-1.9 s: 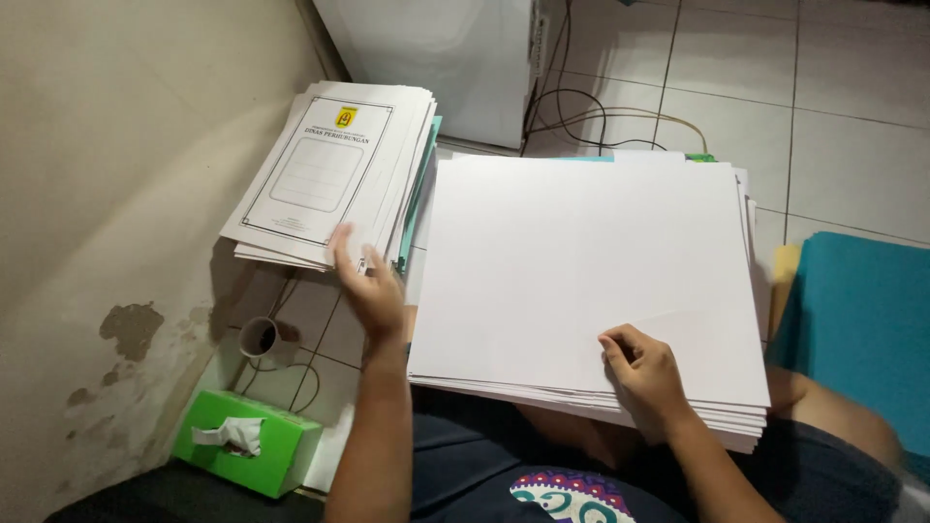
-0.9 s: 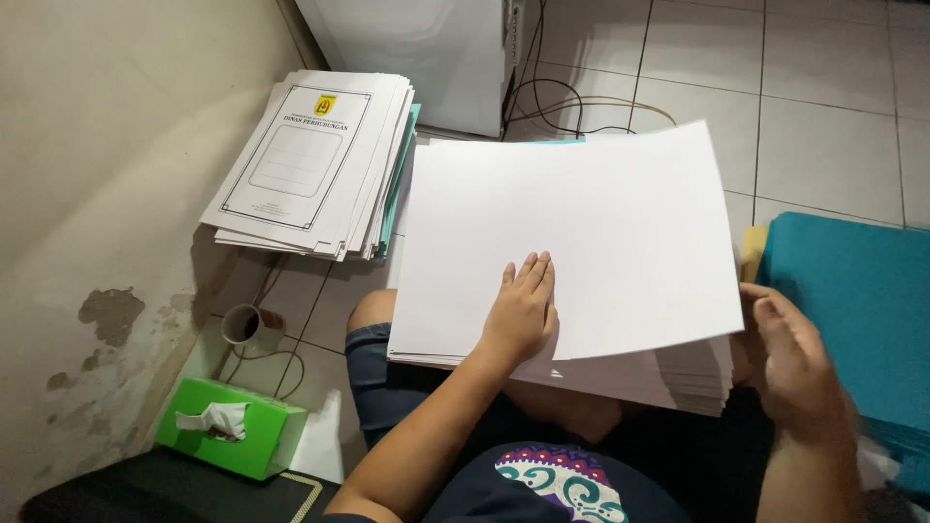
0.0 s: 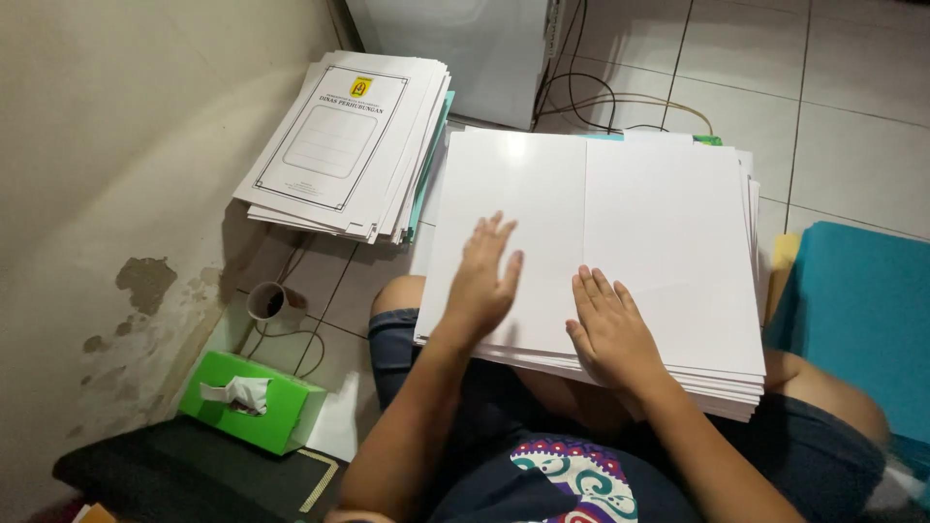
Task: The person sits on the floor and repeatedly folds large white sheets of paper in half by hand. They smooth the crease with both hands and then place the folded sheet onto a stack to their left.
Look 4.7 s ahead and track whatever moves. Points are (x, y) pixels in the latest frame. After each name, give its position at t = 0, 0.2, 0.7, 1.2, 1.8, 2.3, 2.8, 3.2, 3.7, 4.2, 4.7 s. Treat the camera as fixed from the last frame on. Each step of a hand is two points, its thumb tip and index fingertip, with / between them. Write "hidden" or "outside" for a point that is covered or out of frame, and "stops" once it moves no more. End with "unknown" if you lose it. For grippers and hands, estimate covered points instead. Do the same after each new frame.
white printed folder sheet: (511, 240) (504, 232) (505, 239) (505, 240) (501, 244) (512, 236) (513, 242) (523, 241) (556, 216) (334, 120) (332, 141)
left hand: (512, 254)/(503, 222) (557, 254)/(554, 222) (550, 251)/(548, 220) (541, 257)/(547, 220) (599, 147)/(588, 120) (588, 260)/(586, 223) (563, 368)/(553, 306) (481, 341)/(497, 338) (469, 306)/(450, 285) (311, 206)/(284, 206) (566, 290)/(574, 268)
right hand: (565, 320)/(573, 280) (566, 317)/(572, 278) (559, 171)/(572, 146) (556, 278)/(574, 241) (560, 331)/(577, 284) (564, 328)/(579, 288) (633, 284)/(620, 260) (609, 303)/(606, 282) (587, 294)/(595, 288) (580, 282)/(574, 285) (617, 298)/(606, 283)

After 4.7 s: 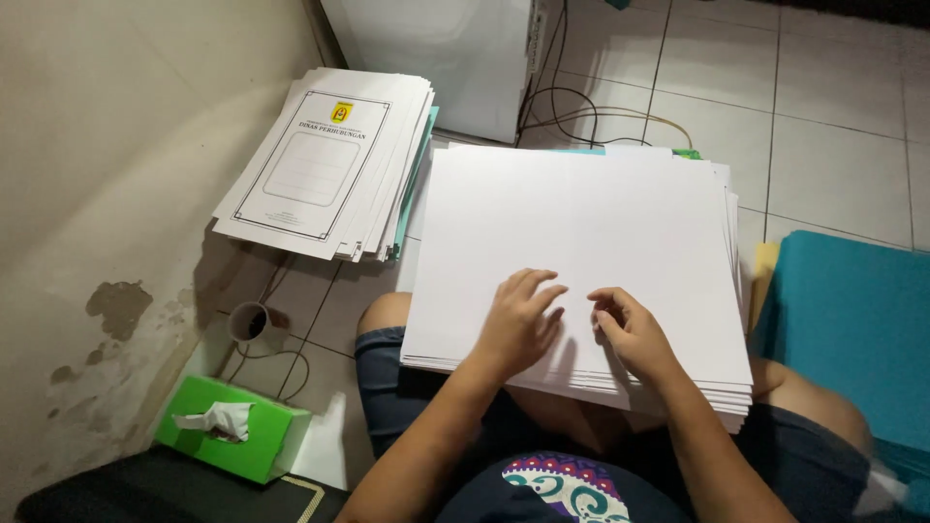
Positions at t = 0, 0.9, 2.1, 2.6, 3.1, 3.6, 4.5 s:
white printed folder sheet: (577, 261) (585, 252) (492, 253) (493, 254) (496, 252) (494, 257) (500, 275)
left hand: (553, 309)/(560, 288) (568, 317)/(576, 286) (539, 280)/(531, 247) (532, 275)/(527, 245) (532, 280)/(530, 247) (582, 174)/(572, 150) (541, 404)/(554, 333)
right hand: (604, 315)/(592, 301) (760, 338)/(772, 299) (562, 346)/(563, 304) (541, 183)/(556, 158) (548, 317)/(563, 277) (550, 356)/(562, 310) (617, 321)/(596, 294)

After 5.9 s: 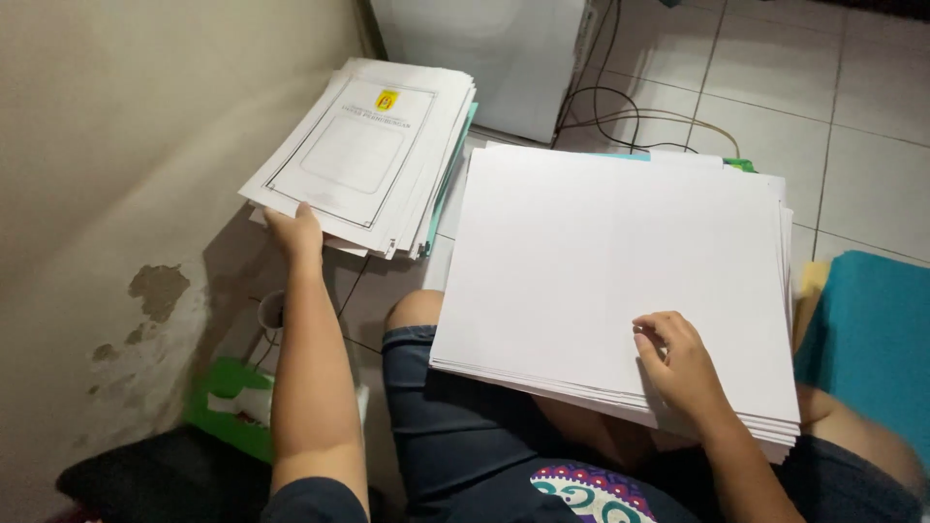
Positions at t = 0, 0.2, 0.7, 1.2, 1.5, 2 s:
left hand: (313, 204)/(271, 208) (352, 231)/(295, 224) (624, 340)/(631, 304) (619, 333)/(622, 295) stops
right hand: (636, 336)/(634, 325) (683, 343)/(688, 327) (730, 372)/(783, 362) (794, 362)/(822, 338) (804, 367)/(818, 326) (774, 360)/(764, 324)

